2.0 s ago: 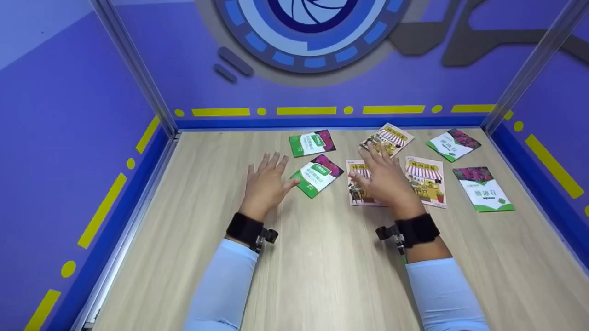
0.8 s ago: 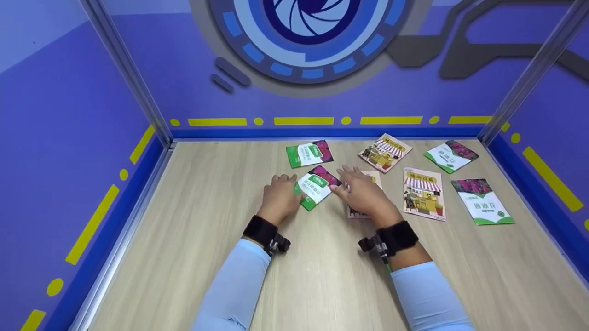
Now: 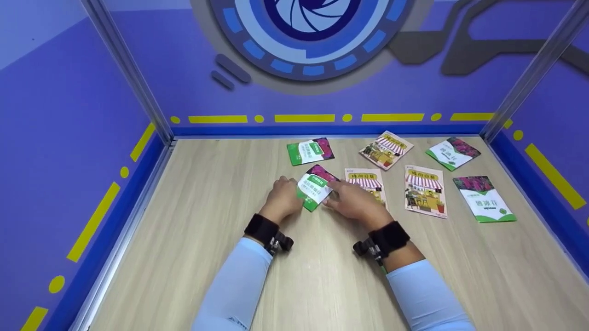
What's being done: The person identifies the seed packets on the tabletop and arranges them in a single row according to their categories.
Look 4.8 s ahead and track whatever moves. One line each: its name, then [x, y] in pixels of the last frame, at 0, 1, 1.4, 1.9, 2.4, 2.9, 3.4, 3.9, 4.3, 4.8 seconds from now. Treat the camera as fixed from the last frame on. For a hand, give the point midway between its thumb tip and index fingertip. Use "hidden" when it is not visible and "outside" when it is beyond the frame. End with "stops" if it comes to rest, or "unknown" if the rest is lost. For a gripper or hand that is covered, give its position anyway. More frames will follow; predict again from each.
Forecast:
green and white impatiens seed packet: [315, 187] [317, 177] [320, 165] [319, 163] [318, 161] [321, 159] [323, 156] [322, 157] [321, 159] [312, 164]
left hand: [301, 197] [305, 183] [306, 177] [305, 178] [303, 178] [305, 176] [307, 174] [306, 175] [306, 173] [299, 173]
right hand: [329, 196] [342, 171] [340, 172] [340, 171] [340, 170] [343, 166] [346, 164] [345, 165] [343, 167] [340, 171]

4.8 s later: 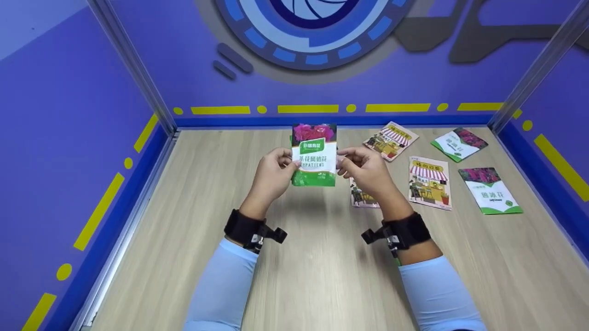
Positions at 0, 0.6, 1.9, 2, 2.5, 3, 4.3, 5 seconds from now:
green and white impatiens seed packet: [314, 155] [281, 169] [246, 181] [239, 179] [222, 177] [219, 177] stops
left hand: [301, 164] [272, 173] [253, 189] [248, 188] [230, 186] [228, 186] [225, 187] [230, 180]
right hand: [342, 162] [353, 180] [357, 192] [357, 192] [357, 192] [357, 191] [315, 172] [305, 175]

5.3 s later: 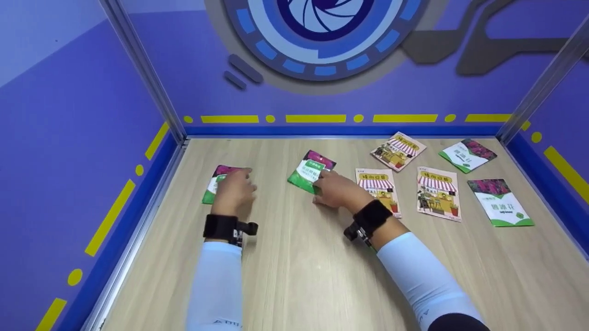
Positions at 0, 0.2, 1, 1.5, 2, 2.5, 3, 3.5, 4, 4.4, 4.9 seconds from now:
green and white impatiens seed packet: [312, 172] [308, 179] [307, 189] [290, 191] [271, 187] [259, 187] stops
left hand: [258, 182] [281, 182] [309, 206] [293, 209] [275, 200] [265, 201] [263, 198] [268, 201] [271, 197] stops
right hand: [317, 197] [319, 204] [324, 208] [369, 193] [374, 200] [373, 200] [373, 200] [373, 200] [372, 200] [372, 199] [374, 195]

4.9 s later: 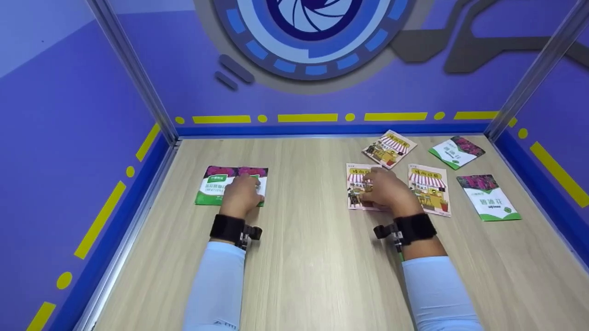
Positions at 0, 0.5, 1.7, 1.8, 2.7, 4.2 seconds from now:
pink seed packet with striped awning picture: [366, 187] [364, 186] [313, 191] [311, 191] [289, 185] [283, 184]
left hand: [266, 195] [284, 193] [314, 214] [311, 214] [291, 203] [287, 199]
right hand: [366, 193] [371, 200] [324, 206] [325, 207] [328, 209] [352, 189]

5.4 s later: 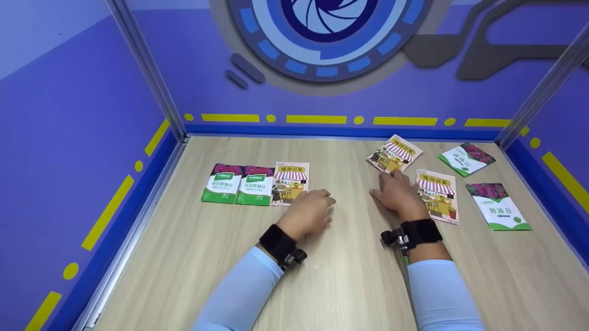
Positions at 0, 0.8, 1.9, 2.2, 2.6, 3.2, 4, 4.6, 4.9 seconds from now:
pink seed packet with striped awning picture: [394, 155] [383, 168] [363, 177] [347, 181] [334, 183] [328, 184] stops
left hand: [336, 213] [340, 215] [300, 195] [300, 200] [300, 202] [299, 204] [303, 205] [331, 209] [344, 221]
right hand: [379, 185] [385, 189] [365, 192] [350, 197] [338, 201] [334, 201] [334, 200] [391, 183] [412, 185]

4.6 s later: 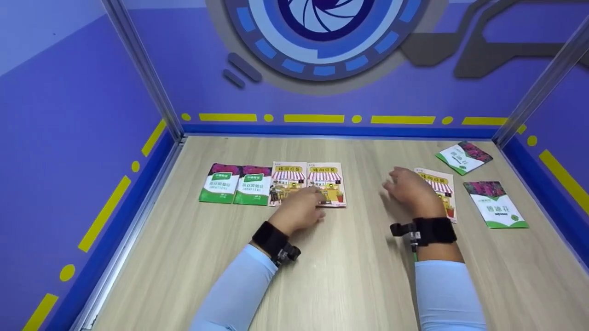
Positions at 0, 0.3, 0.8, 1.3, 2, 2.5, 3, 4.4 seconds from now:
pink seed packet with striped awning picture: [434, 194] [435, 193] [435, 194] [426, 191] [386, 183] [371, 183] [363, 183] [362, 183]
left hand: [329, 209] [342, 220] [345, 232] [345, 234] [342, 216] [330, 216] stops
right hand: [389, 182] [409, 184] [427, 199] [420, 201] [383, 188] [367, 195] [360, 194] [387, 184]

